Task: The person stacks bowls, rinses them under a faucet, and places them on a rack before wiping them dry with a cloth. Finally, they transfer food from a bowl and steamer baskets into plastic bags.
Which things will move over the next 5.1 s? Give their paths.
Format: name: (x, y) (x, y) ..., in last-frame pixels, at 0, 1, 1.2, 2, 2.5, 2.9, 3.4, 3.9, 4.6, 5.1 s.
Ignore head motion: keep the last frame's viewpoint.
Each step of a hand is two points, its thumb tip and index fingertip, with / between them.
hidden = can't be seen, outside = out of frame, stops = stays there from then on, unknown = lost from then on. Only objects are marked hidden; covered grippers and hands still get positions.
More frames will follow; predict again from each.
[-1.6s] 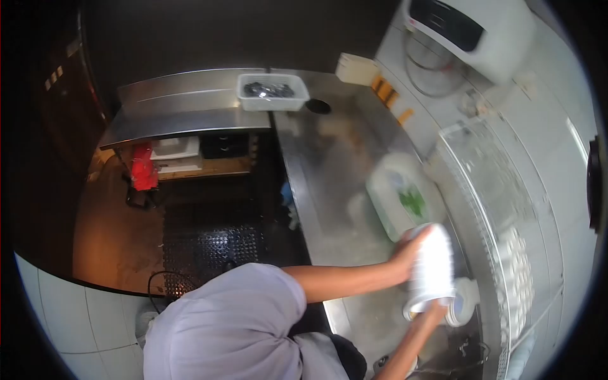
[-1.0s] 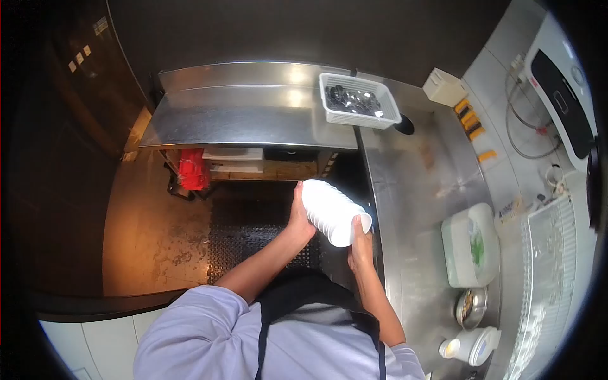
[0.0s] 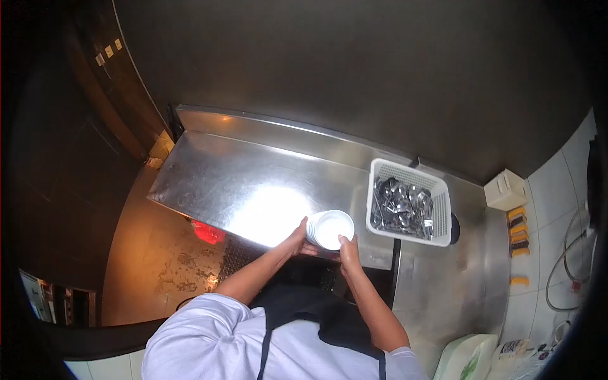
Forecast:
stack of white bowls: (331, 231) (320, 147) (320, 147) hidden hidden hidden hidden hidden hidden hidden
left hand: (306, 217)/(317, 230) (308, 175)/(306, 167) (315, 222)/(319, 215) outside unknown
right hand: (340, 236)/(347, 229) (337, 303)/(338, 304) (304, 379)/(302, 378) outside outside unknown

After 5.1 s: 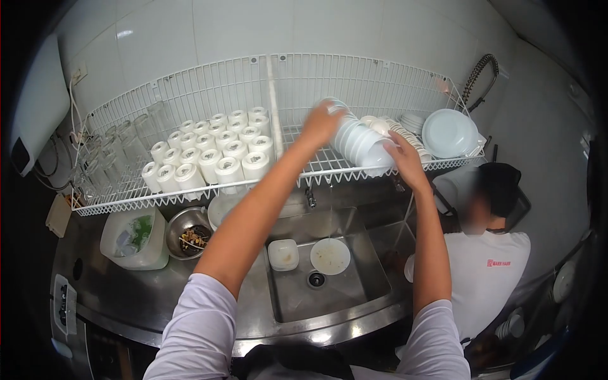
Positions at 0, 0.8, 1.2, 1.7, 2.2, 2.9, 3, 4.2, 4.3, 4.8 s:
stack of white bowls: (353, 138) (346, 131) (348, 139) (345, 137) (338, 136) (338, 119) (338, 117) (343, 108) (341, 109) (186, 203)
left hand: (344, 114)/(331, 102) (357, 139)/(342, 118) (342, 92)/(319, 88) (340, 99)/(324, 106) (337, 101)/(333, 111) (317, 69)/(336, 81) (314, 68)/(336, 78) (297, 66)/(329, 68) (285, 70)/(320, 68) (100, 224)/(127, 189)
right hand: (385, 147)/(387, 137) (371, 145)/(383, 132) (356, 154)/(375, 138) (357, 154)/(372, 142) (346, 153)/(361, 141) (359, 151)/(368, 125) (361, 151)/(368, 124) (368, 127)/(385, 114) (368, 127)/(374, 115) (237, 217)/(224, 202)

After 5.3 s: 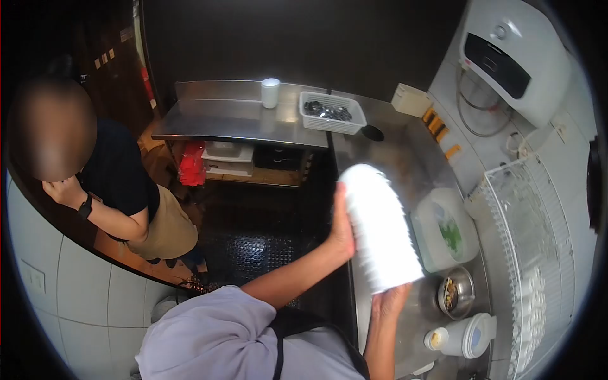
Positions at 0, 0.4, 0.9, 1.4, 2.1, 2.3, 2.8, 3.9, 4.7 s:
stack of white bowls: (380, 228) (283, 172) (254, 128) (246, 116) (250, 102) (252, 101) (251, 95) stops
short stack of white bowls: hidden hidden (283, 119) (280, 112) (276, 115) (274, 115) (269, 114) (256, 95) (254, 96)
left hand: (336, 184)/(372, 188) (238, 151)/(266, 143) (236, 126)/(252, 115) (234, 112)/(244, 105) (240, 101)/(247, 98) (242, 100)/(249, 96) (251, 99)/(240, 93) (232, 105)/(229, 102) (240, 112)/(241, 113)
right hand: (401, 263)/(402, 249) (305, 178)/(305, 171) (290, 121)/(282, 121) (289, 117)/(282, 118) (286, 122)/(284, 124) (283, 122)/(283, 124) (275, 121)/(277, 124) (263, 98)/(266, 107) (257, 124)/(256, 126)

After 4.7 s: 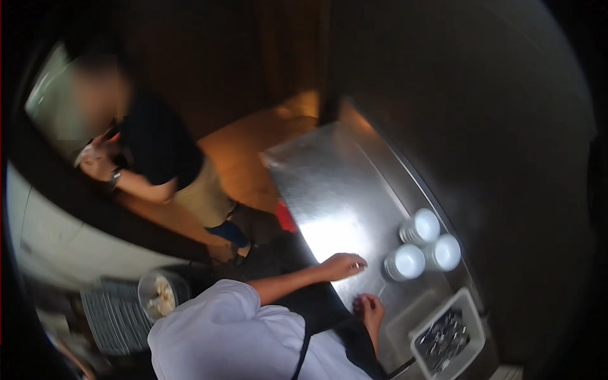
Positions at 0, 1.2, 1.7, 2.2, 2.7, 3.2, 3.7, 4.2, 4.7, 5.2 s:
left hand: (361, 270)/(365, 266) (223, 328)/(219, 322) (196, 344)/(193, 341) (162, 339)/(160, 338) (91, 315)/(91, 315) (60, 312)/(61, 318) unknown
right hand: (364, 298)/(362, 297) (274, 304)/(270, 298) (197, 320)/(196, 314) (134, 287)/(134, 285) (68, 270)/(66, 269) unknown

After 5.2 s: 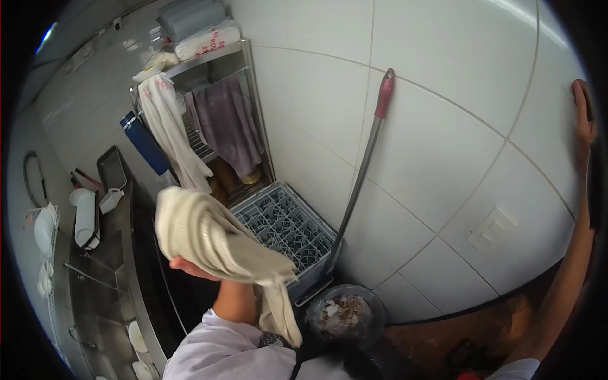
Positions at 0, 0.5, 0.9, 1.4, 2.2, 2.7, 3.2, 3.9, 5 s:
cream drying cloth: (220, 247) (374, 340) (430, 362) (464, 379) hidden hidden hidden hidden hidden
left hand: (166, 242)/(185, 200) (404, 333)/(405, 335) (440, 373)/(456, 355) (467, 376)/(479, 368) unknown

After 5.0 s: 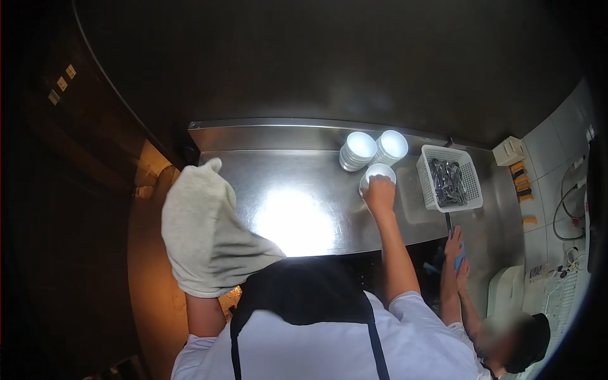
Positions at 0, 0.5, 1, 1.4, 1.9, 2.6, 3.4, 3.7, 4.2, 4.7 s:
cream drying cloth: (207, 231) (234, 222) (273, 229) (232, 218) (265, 206) (268, 200) (278, 204) (281, 202) (278, 197) (284, 193)
small white bowl: (380, 177) (384, 172) (292, 159) (165, 156) (213, 166) (270, 177) (274, 169) (284, 162) (289, 150) (289, 150)
small white bowl: hidden hidden (378, 179) (378, 179) (378, 179) (378, 179) (378, 179) (378, 179) (379, 177) (298, 171)
left hand: (224, 197)/(211, 177) (278, 211)/(275, 186) (318, 179)/(293, 155) (168, 193)/(165, 184) (295, 191)/(285, 173) (256, 173)/(268, 159) (267, 175)/(266, 176) (280, 176)/(275, 176) (275, 179)/(274, 175) (309, 169)/(304, 158)
right hand: (365, 187)/(371, 184) (382, 186)/(383, 185) (307, 215)/(309, 168) (353, 211)/(343, 201) (277, 184)/(270, 178) (290, 169)/(278, 166) (294, 196)/(287, 200) (363, 190)/(367, 180) (376, 188)/(378, 189) (316, 187)/(327, 158)

